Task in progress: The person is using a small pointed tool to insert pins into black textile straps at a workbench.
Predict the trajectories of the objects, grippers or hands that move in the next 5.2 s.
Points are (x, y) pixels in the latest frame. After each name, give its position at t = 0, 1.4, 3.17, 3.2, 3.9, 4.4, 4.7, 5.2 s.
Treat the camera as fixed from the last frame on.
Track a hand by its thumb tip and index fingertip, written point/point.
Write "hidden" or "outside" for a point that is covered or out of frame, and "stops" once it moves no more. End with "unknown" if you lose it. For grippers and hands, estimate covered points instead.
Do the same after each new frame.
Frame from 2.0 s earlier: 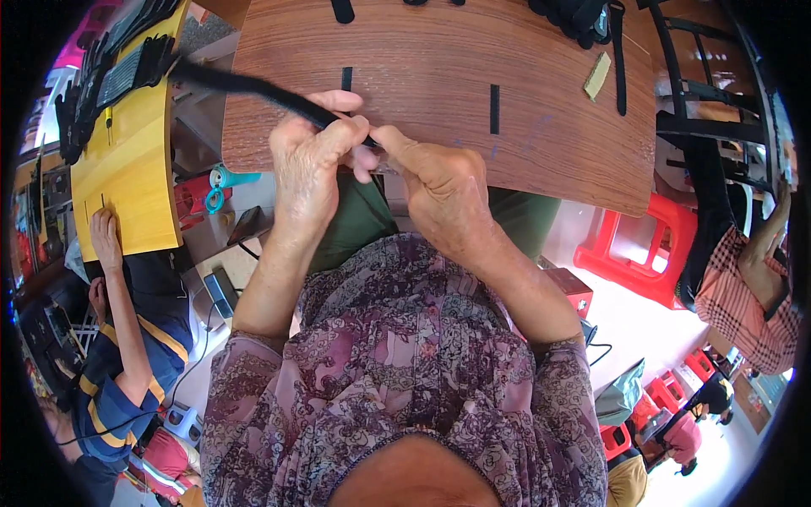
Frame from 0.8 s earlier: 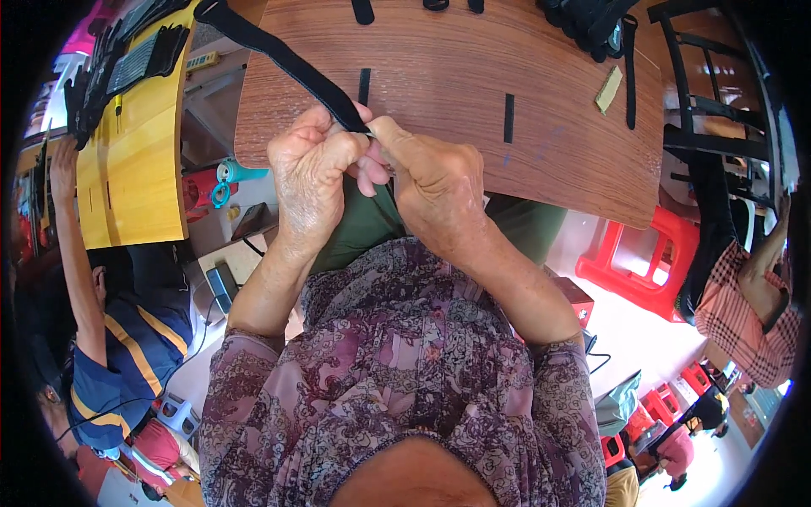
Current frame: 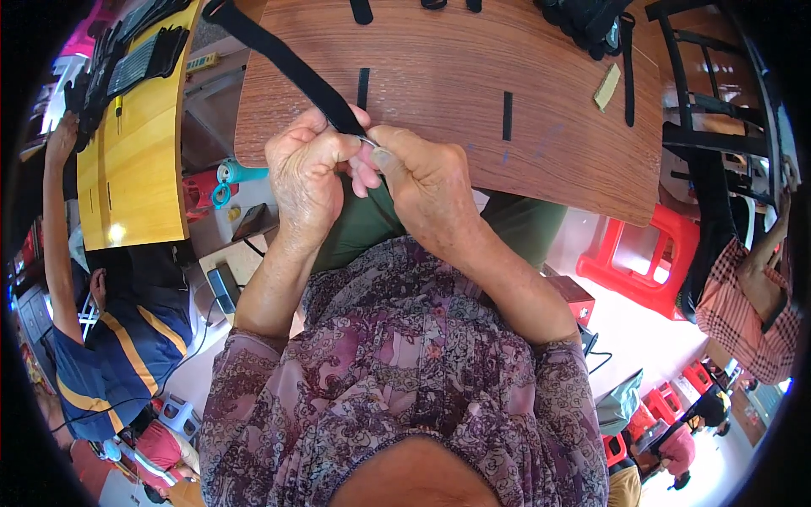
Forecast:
black strap with end loop: (291, 66) (324, 60) (386, 109) (389, 109) (383, 113) (445, 165) (416, 165) (429, 162)
small pointed metal tool: (373, 143) hidden (450, 151) (454, 155) (417, 181) hidden hidden hidden
gray printed strip: hidden hidden (408, 203) (410, 208) (421, 234) (428, 253) (434, 232) (443, 201)
black strap with end loop: (360, 10) (360, 10) hidden hidden hidden (520, 35) (432, 19) (488, 19)
left hand: (350, 140)/(366, 119) (362, 134)/(383, 117) (389, 207)/(368, 225) (390, 212)/(366, 229) (403, 211)/(390, 228) (371, 273)/(353, 275) (427, 270)/(431, 245) (371, 275)/(329, 281)
right hand: (382, 155)/(362, 135) (393, 143)/(403, 119) (418, 216)/(438, 209) (422, 221)/(443, 214) (415, 234)/(446, 196) (447, 274)/(471, 268) (430, 276)/(435, 265) (486, 204)/(498, 212)

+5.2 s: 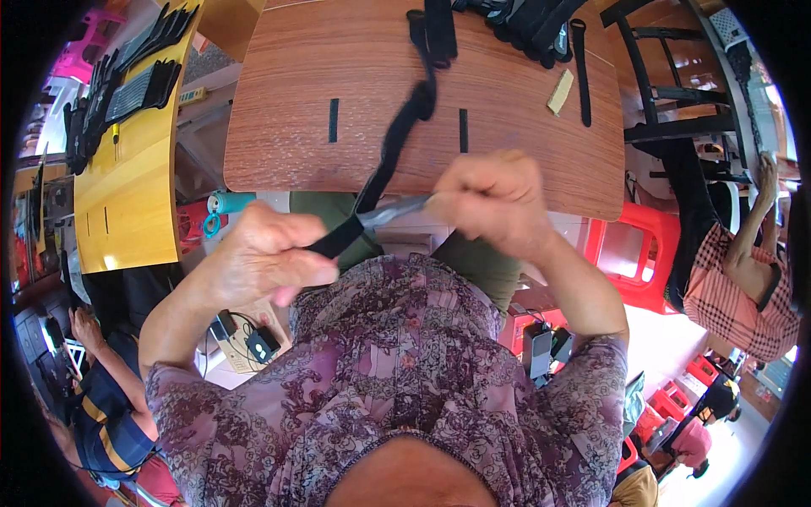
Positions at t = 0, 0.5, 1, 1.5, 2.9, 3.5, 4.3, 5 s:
black strap with end loop: (380, 177) (320, 179) (291, 163) (345, 143) (405, 161) (369, 144) (270, 107) (286, 101)
small pointed metal tool: hidden hidden hidden hidden outside (472, 75) (455, 38) (438, 43)
gray printed strip: (395, 210) (475, 102) (630, 22) outside hidden hidden hidden hidden
black strap with end loop: (422, 48) (412, 63) (363, 41) (408, 28) (474, 46) (449, 53) (423, 36) (375, 88)
black strap with end loop: (435, 28) (435, 28) outside outside outside outside outside (408, 31)
black strap with end loop: (449, 25) (449, 25) (434, 2) outside outside outside outside (433, 5)
left hand: (336, 278)/(302, 285) (271, 243)/(251, 251) (275, 224)/(269, 230) (318, 228)/(316, 233) (366, 239)/(367, 243) (315, 216)/(328, 236) (229, 187)/(255, 207) (275, 158)/(308, 167)
right hand: (433, 210)/(446, 217) (542, 89)/(540, 101) (634, 36)/(634, 47) outside (473, 11)/(489, 20) (441, 85)/(448, 91) (440, 59)/(455, 72) (417, 64)/(440, 76)

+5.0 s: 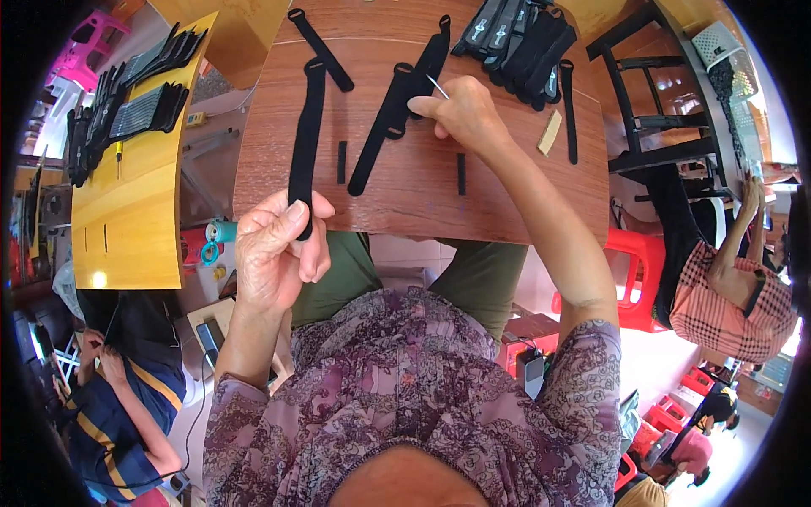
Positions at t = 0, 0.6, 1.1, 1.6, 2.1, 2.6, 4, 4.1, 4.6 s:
black strap with end loop: (305, 146) (285, 144) (317, 125) (360, 168) (299, 153) (294, 175) (275, 177) stops
small pointed metal tool: (438, 89) (428, 33) (422, 74) (409, 159) (413, 197) hidden (382, 228) stops
black strap with end loop: (379, 131) (391, 67) (384, 87) stops
black strap with end loop: (417, 82) (424, 30) (401, 35) hidden hidden hidden hidden hidden hidden
black strap with end loop: (437, 53) (445, 8) (418, 25) hidden hidden hidden hidden hidden hidden
left hand: (296, 201)/(325, 210) (279, 202)/(308, 207) (342, 189)/(357, 184) (381, 204)/(395, 209) (363, 200)/(372, 182) (349, 195)/(357, 184) (339, 192)/(340, 182) stops
right hand: (419, 109)/(439, 120) (425, 48)/(440, 47) (384, 143)/(392, 157) (381, 181)/(385, 189) (395, 222)/(399, 230) (408, 214)/(393, 247) (395, 243)/(375, 202) (393, 241)/(372, 200) (390, 245)/(369, 212)

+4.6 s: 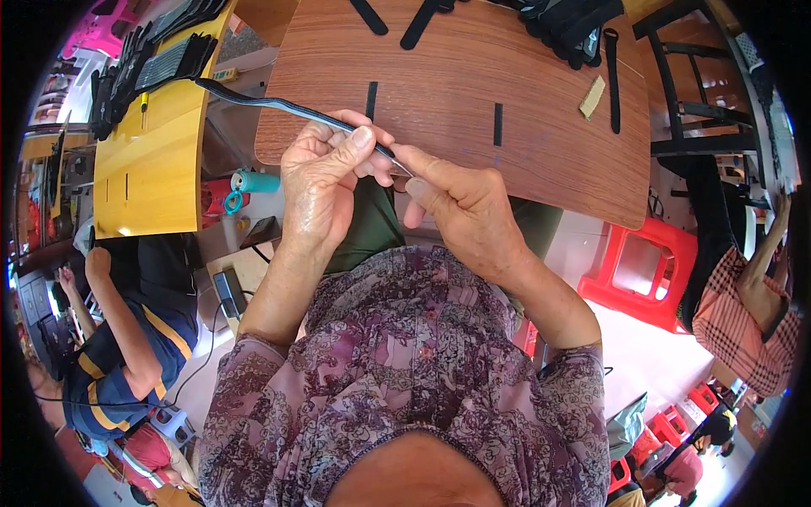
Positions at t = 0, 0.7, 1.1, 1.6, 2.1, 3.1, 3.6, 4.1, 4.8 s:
black strap with end loop: (299, 110) (301, 111) (290, 114) (277, 118) (257, 132) (257, 130) (251, 134) (271, 122) (290, 128)
small pointed metal tool: (404, 169) (398, 167) (390, 168) (388, 168) (386, 165) (377, 168) (373, 166) (385, 164) hidden
left hand: (363, 130)/(367, 121) (354, 129)/(362, 120) (344, 128)/(351, 115) (349, 132)/(349, 123) (353, 139)/(343, 129) (334, 137)/(331, 135) (348, 142)/(333, 134) (341, 125)/(342, 125) (347, 146)/(347, 143)
right hand: (414, 186)/(393, 149) (418, 189)/(398, 166) (412, 192)/(396, 173) (408, 196)/(395, 176) (402, 189)/(385, 154) (392, 182)/(368, 145) (395, 180)/(367, 150) (396, 176)/(373, 143) (408, 197)/(377, 155)

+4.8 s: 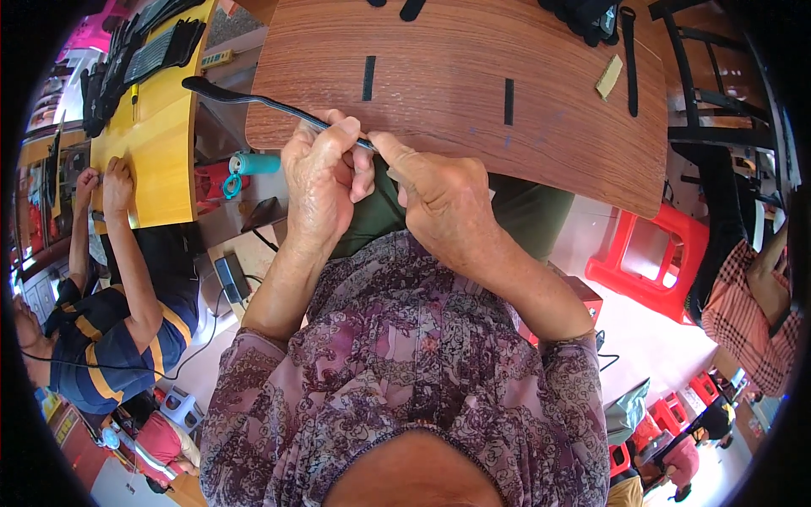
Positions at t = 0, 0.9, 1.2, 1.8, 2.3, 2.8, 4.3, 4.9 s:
black strap with end loop: (281, 108) (277, 135) (268, 141) (270, 130) (282, 116) (284, 111) (286, 105) (287, 104)
left hand: (344, 124)/(345, 121) (357, 134)/(373, 124) (352, 134)/(369, 126) (356, 135)/(368, 130) (349, 123)/(361, 145) (342, 107)/(364, 118) (344, 112)/(362, 118) (346, 113)/(361, 118)
right hand: (412, 178)/(377, 133) (401, 180)/(401, 117) (405, 179)/(397, 121) (411, 172)/(377, 112) (408, 161)/(373, 117) (398, 159)/(370, 122) (403, 165)/(379, 127) (402, 163)/(379, 127)

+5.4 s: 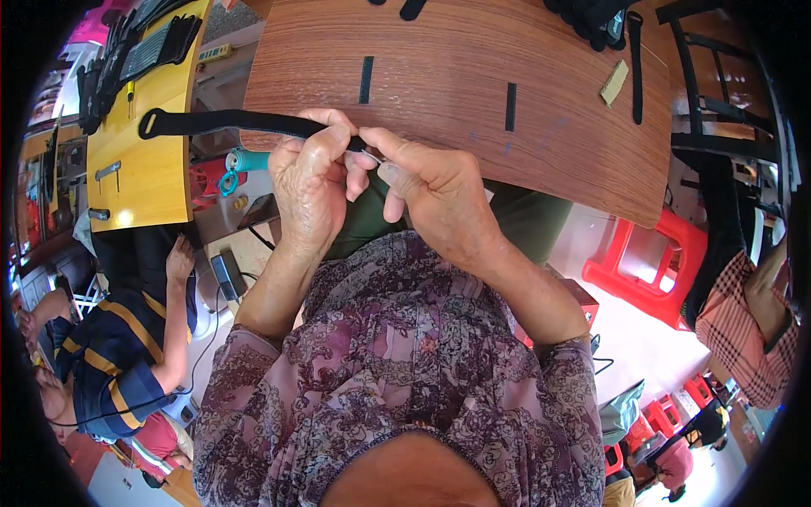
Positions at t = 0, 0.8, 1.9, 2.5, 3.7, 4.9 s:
black strap with end loop: (253, 120) (279, 99) (280, 122) (303, 101) (335, 81) (275, 97)
small pointed metal tool: (374, 157) (375, 156) hidden hidden hidden (355, 154)
left hand: (335, 124)/(348, 125) (345, 120)/(354, 122) (349, 128)/(375, 132) (372, 143)/(348, 128) (336, 157)/(346, 147) (331, 161)/(325, 156)
right hand: (385, 168)/(363, 130) (390, 171)/(361, 132) (391, 170)/(371, 127) (403, 154)/(380, 124) (375, 174)/(354, 139) (346, 160)/(344, 153)

